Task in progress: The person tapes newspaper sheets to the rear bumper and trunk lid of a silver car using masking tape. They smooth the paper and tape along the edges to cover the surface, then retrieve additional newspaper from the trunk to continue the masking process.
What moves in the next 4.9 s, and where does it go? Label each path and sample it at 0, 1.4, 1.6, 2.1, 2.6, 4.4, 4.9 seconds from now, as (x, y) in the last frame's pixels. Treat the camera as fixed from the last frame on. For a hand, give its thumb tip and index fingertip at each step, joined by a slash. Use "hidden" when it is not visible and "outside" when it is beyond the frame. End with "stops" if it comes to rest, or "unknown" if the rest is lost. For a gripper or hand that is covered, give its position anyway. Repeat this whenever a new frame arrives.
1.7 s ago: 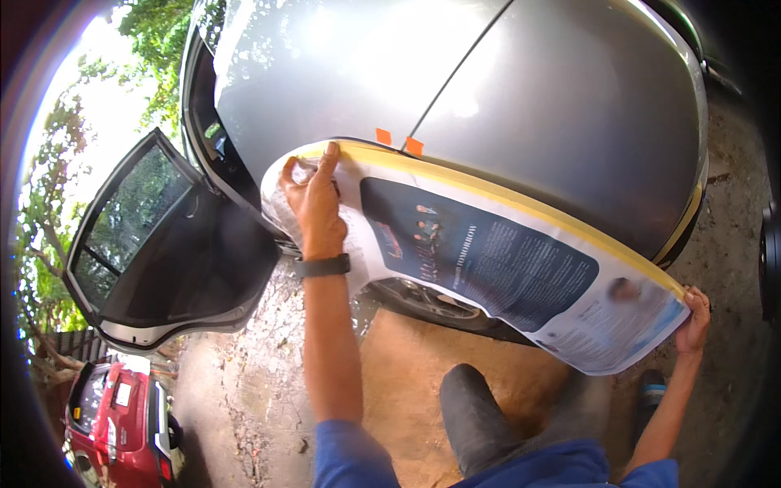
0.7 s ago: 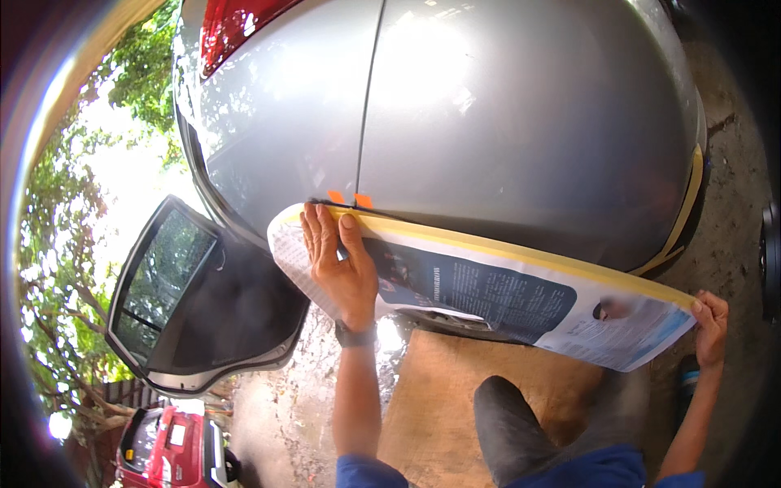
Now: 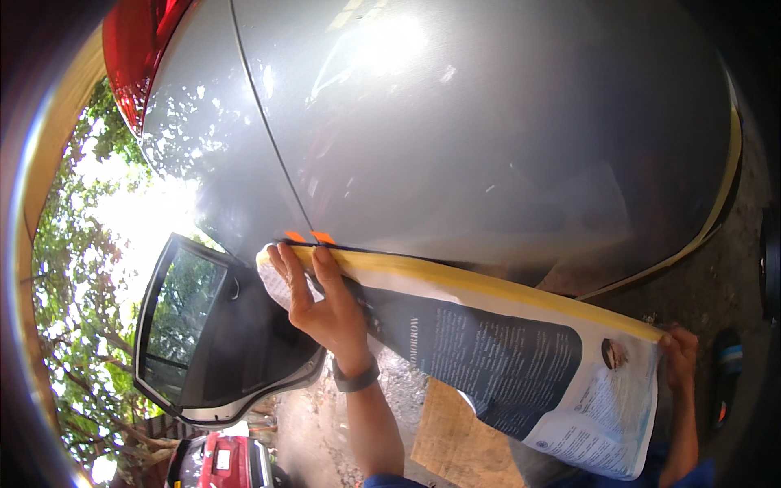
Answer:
newspaper sheet with dark blue advert and yellow tape edge: (470, 348) (465, 356) (466, 360) (468, 363) (464, 363) (470, 378) (468, 375)
left hand: (321, 251)/(281, 244) (371, 262)/(281, 247) (370, 264)/(282, 244) (465, 339)/(445, 301) (447, 340)/(429, 295) (437, 273)/(405, 278) (451, 284)/(406, 270)
right hand: (665, 338)/(661, 347) (633, 330)/(632, 337) (623, 334)/(622, 339) (612, 347)/(609, 356) (603, 359)/(601, 369) (566, 378)/(581, 377) (586, 352)/(593, 369)

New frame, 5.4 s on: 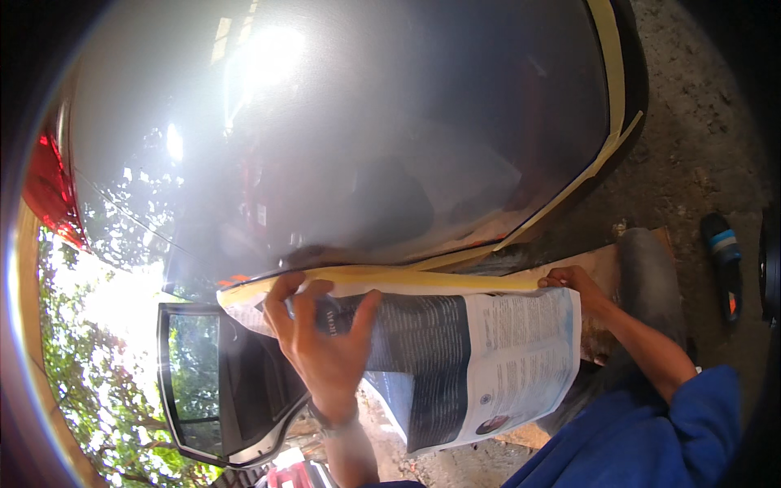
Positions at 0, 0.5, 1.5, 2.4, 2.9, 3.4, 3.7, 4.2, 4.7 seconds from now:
newspaper sheet with dark blue advert and yellow tape edge: (417, 354) (406, 338) (384, 322) (385, 308) (383, 306) (375, 300) stops
left hand: (369, 297)/(326, 288) (450, 344)/(420, 314) (437, 311)/(399, 271) (432, 297)/(405, 270) (448, 295)/(410, 266) (457, 290)/(413, 259) (461, 291)/(410, 260) (463, 283)/(416, 254) (472, 267)/(411, 258)
right hand: (540, 283)/(549, 296) (546, 270)/(550, 275) (538, 266)/(540, 269) (553, 280)/(559, 280) (560, 250)/(566, 251) (559, 265)/(570, 268) (572, 325)/(580, 327) (558, 255)/(566, 258) (550, 239)/(554, 247)

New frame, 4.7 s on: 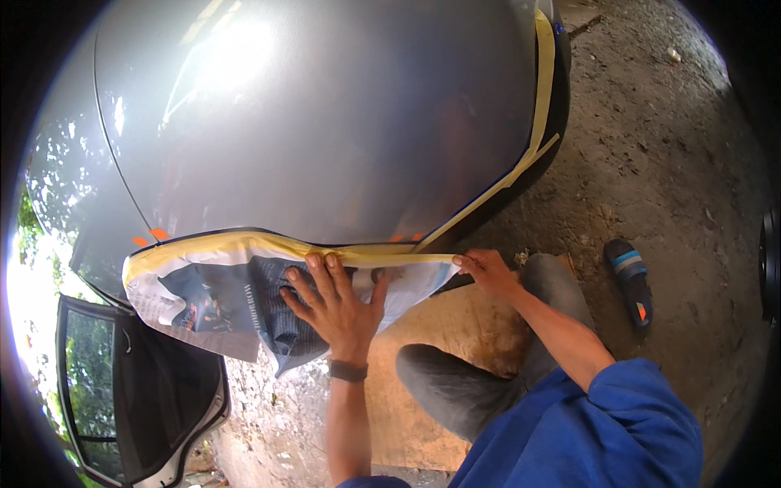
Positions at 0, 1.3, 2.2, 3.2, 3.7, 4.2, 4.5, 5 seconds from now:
newspaper sheet with dark blue advert and yellow tape edge: (283, 303) (286, 299) (278, 305) (283, 305) (287, 301) (292, 296) (295, 299) (303, 310)
left hand: (383, 273)/(328, 252) (400, 261)/(390, 244) (404, 249)/(383, 255) (410, 243)/(390, 259) (414, 241)/(394, 258) (411, 249)/(397, 250) (423, 272)/(411, 258) (447, 269)/(432, 249)
right hand: (457, 257)/(459, 267) (454, 259)/(462, 267) (455, 268)/(458, 277) (452, 278)/(465, 286) (460, 265)/(469, 273) (447, 249)/(454, 257) (489, 229)/(491, 241) (474, 283)/(478, 294)

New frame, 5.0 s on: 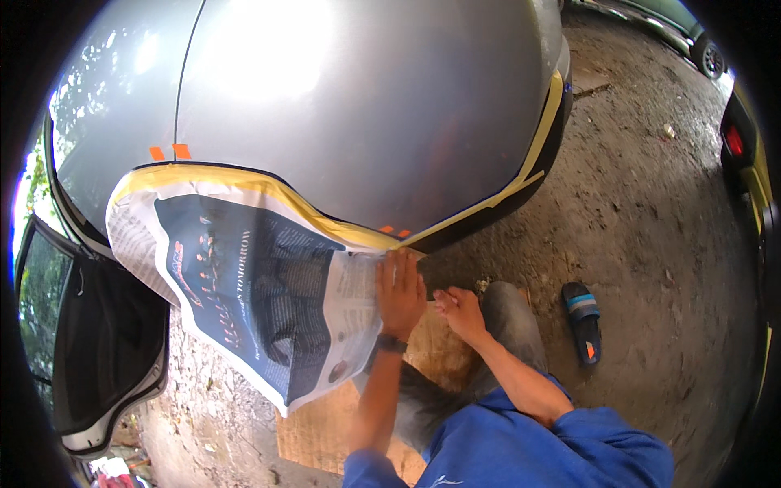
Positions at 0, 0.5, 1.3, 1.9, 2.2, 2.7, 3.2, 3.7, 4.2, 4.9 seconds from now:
newspaper sheet with dark blue advert and yellow tape edge: (271, 287) (262, 286) (261, 282) (251, 283) (254, 278) (258, 283) (270, 285) (268, 283) (258, 247) (192, 307)
left hand: (417, 276)/(407, 255) (390, 351)/(391, 341) (394, 376)/(391, 369) (394, 384)/(393, 378) (397, 378)/(395, 371) (417, 387)/(405, 376) (426, 412)/(423, 377) (341, 286)/(344, 250) (304, 269)/(264, 244) (145, 357)/(117, 354)
right hand: (438, 296)/(439, 307) (392, 247)/(389, 255) (385, 241)/(382, 244) (394, 243)/(388, 248) (384, 274)/(392, 251) (324, 267)/(381, 235) (359, 294)/(355, 264) (390, 283)/(413, 249) (402, 268)/(411, 254) (192, 245)/(163, 219)

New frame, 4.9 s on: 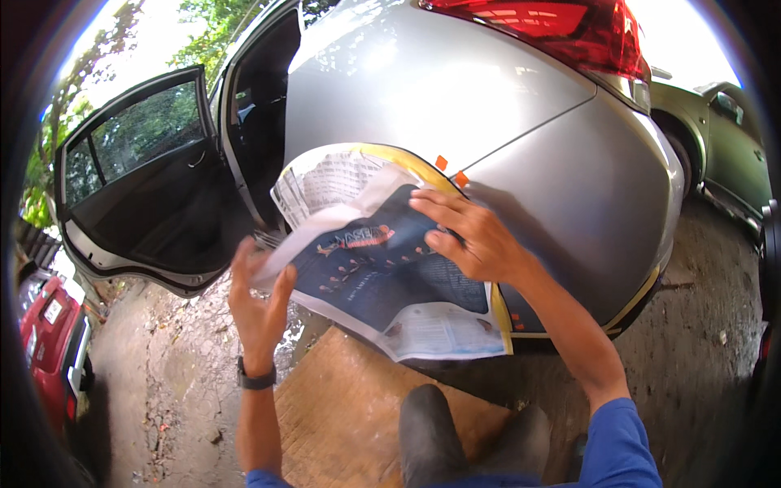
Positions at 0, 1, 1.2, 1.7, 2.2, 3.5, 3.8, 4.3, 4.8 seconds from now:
newspaper sheet with dark blue advert and yellow tape edge: (384, 271) (404, 308) (398, 308) (397, 299) (404, 295) (409, 282) (414, 282) (417, 275) (411, 270)
left hand: (288, 266)/(253, 240) (310, 383)/(318, 371) (300, 375)/(285, 334) (292, 356)/(290, 339) (352, 334)/(317, 299) (458, 263)/(467, 232) (444, 253)/(459, 237) (423, 249)/(441, 237) (315, 285)/(315, 270)
right hand: (431, 237)/(417, 203) (388, 222)/(387, 209) (390, 203)/(386, 200) (446, 274)/(424, 239) (438, 259)/(446, 246) (475, 254)/(472, 230) (477, 247)/(477, 234) (482, 250)/(482, 241) (478, 248)/(478, 241)

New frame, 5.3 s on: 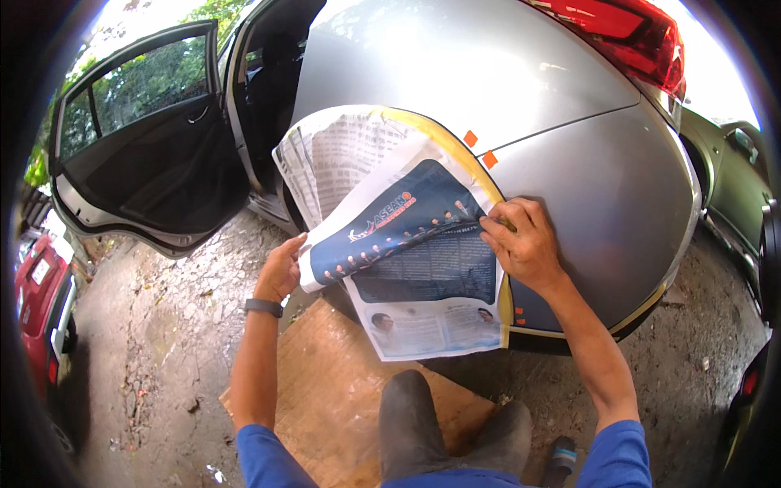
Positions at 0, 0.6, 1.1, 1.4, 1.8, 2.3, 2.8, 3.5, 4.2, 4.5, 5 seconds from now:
newspaper sheet with dark blue advert and yellow tape edge: (412, 250) (410, 249) (409, 244) (409, 245) (403, 243) (404, 247) (416, 241) (408, 243) (420, 231) (419, 229) (426, 228)
left hand: (300, 236)/(311, 237) (253, 214)/(256, 206) (280, 224)/(288, 215) (295, 201)/(300, 205) (284, 207)/(295, 205) (314, 218)/(315, 208) (328, 203)/(326, 196) (279, 202)/(274, 198) (370, 197)/(342, 164) (332, 202)/(301, 185) (441, 189)/(406, 143)
right hand: (489, 236)/(486, 224) (482, 234)/(489, 228) (465, 214)/(482, 215) (458, 214)/(482, 211) (452, 213)/(479, 212) (453, 209)/(478, 211) (462, 209)/(466, 189) (464, 207)/(467, 193) (473, 205)/(467, 194) (472, 204)/(467, 193) (464, 208)/(465, 193)

